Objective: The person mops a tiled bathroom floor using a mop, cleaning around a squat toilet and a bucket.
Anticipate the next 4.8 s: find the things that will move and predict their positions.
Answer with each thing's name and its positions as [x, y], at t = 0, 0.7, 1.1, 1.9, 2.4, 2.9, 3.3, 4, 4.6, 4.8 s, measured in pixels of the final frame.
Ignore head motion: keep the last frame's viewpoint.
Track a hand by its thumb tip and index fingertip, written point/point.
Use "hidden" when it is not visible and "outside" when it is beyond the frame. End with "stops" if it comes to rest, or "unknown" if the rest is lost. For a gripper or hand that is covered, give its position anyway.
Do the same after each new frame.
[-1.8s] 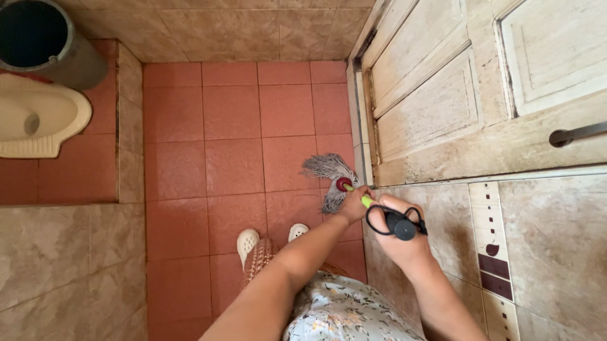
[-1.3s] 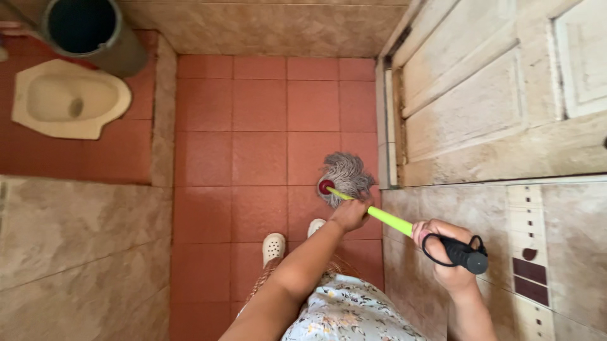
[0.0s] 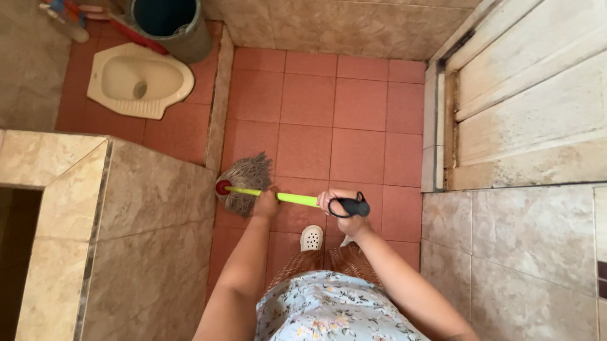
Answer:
string mop with green handle: [254, 192] [321, 202] [394, 201] [450, 205] [393, 211] [293, 209] [247, 212] [329, 227] [442, 245] [464, 253]
left hand: [280, 199]/[279, 195] [341, 210]/[346, 205] [403, 216]/[409, 208] [444, 233]/[447, 227] [418, 239]/[413, 233] [324, 224]/[320, 221] [280, 214]/[276, 209] [350, 226]/[350, 221] [452, 247]/[448, 240] [465, 259]/[461, 250]
right hand: [327, 201]/[332, 213] [395, 235]/[396, 246] [450, 241]/[454, 249] [477, 252]/[480, 257] [516, 281]/[519, 292] [401, 244]/[400, 253] [319, 221]/[324, 233] [428, 263]/[430, 282] [520, 298]/[528, 310] [513, 308]/[515, 309]

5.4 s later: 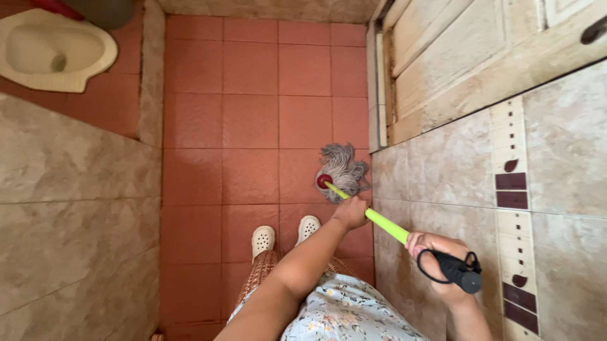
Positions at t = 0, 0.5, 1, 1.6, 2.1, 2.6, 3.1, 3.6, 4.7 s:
string mop with green handle: [341, 194] [254, 203] [173, 214] [212, 217] [317, 208] [361, 211] [310, 222] [211, 231] [249, 272]
left hand: [370, 216]/[366, 212] [293, 213]/[291, 209] [214, 214]/[211, 211] [259, 218]/[248, 204] [338, 220]/[333, 204] [362, 233]/[366, 225] [338, 246]/[338, 236] [262, 243]/[256, 240] [283, 254]/[284, 250]
right hand: [421, 251]/[421, 259] [349, 237]/[353, 248] [246, 213]/[254, 228] [266, 229]/[273, 250] [327, 238]/[329, 244] [339, 258]/[342, 262] [372, 304]/[372, 314] [304, 266]/[306, 277] [330, 324]/[334, 340]

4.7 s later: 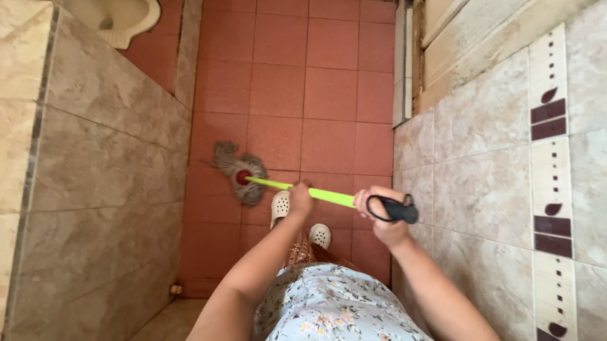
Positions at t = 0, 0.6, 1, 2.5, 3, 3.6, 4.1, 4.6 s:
string mop with green handle: [283, 186] [380, 195] [404, 197] [205, 237] [218, 240] [328, 234] [420, 239] [448, 243]
left hand: [310, 192]/[311, 188] [403, 205]/[400, 201] [414, 218]/[413, 209] [243, 231]/[244, 226] [259, 238]/[259, 236] [354, 253]/[358, 240] [405, 259]/[417, 254] [418, 254]/[420, 253]
right hand: [367, 196]/[371, 213] [430, 217]/[434, 228] [433, 227]/[435, 234] [284, 250]/[288, 264] [279, 265]/[286, 284] [360, 291]/[358, 298] [439, 296]/[438, 299] [492, 326]/[502, 325]

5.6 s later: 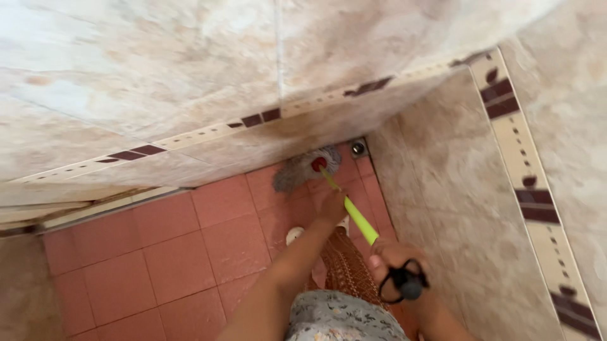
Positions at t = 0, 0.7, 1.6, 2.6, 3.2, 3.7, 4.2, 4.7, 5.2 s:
string mop with green handle: [332, 182] [349, 210] outside outside [387, 282] [367, 249] [392, 283] outside outside
left hand: [348, 206]/[348, 198] [361, 217]/[357, 214] outside outside [360, 283]/[364, 279] [346, 249]/[348, 247] [358, 287]/[366, 276] outside outside
right hand: [370, 256]/[385, 270] [429, 257]/[423, 284] outside outside outside outside outside outside outside

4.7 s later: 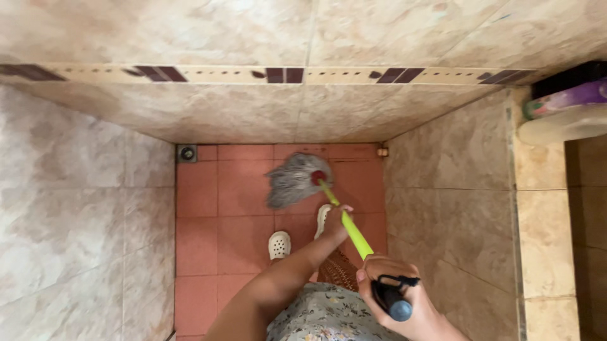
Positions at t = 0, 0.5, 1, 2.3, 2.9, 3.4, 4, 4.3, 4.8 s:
string mop with green handle: [332, 197] [395, 175] [344, 166] [366, 162] [418, 178] [345, 198] [224, 218] [200, 221] [259, 232]
left hand: [350, 214]/[352, 212] [404, 203]/[404, 202] [366, 191]/[364, 188] [376, 186]/[377, 179] [425, 204]/[426, 201] [366, 210]/[363, 208] [250, 214]/[251, 209] [228, 223]/[227, 214] [285, 239]/[288, 230]
right hand: [359, 274]/[377, 285] [413, 237]/[429, 243] [458, 224]/[471, 239] [433, 219]/[450, 233] [570, 291]/[548, 272] [485, 266]/[485, 283] [302, 235]/[305, 248] [252, 252]/[249, 258] [314, 311]/[317, 318]

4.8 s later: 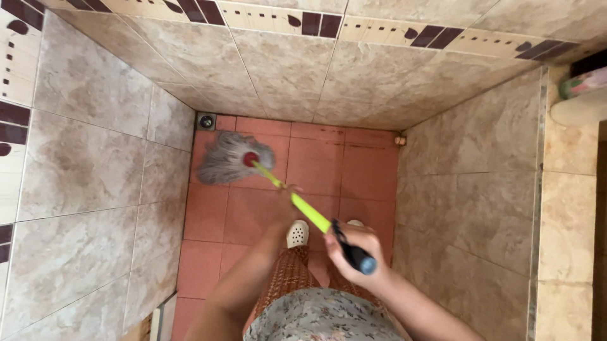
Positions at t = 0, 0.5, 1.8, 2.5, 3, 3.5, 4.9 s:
string mop with green handle: [274, 180] [382, 192] [297, 199] [223, 208] [320, 228] [415, 239] [250, 238]
left hand: [295, 200]/[299, 191] [395, 215]/[399, 209] [318, 205]/[320, 203] [254, 210]/[251, 200] [338, 239]/[339, 228] [417, 245]/[421, 243] [272, 228]/[273, 225]
right hand: [327, 243]/[329, 250] [420, 268]/[427, 271] [390, 247]/[398, 260] [278, 249]/[280, 255] [356, 325]/[363, 330] [433, 323]/[436, 327] [321, 278]/[319, 280]

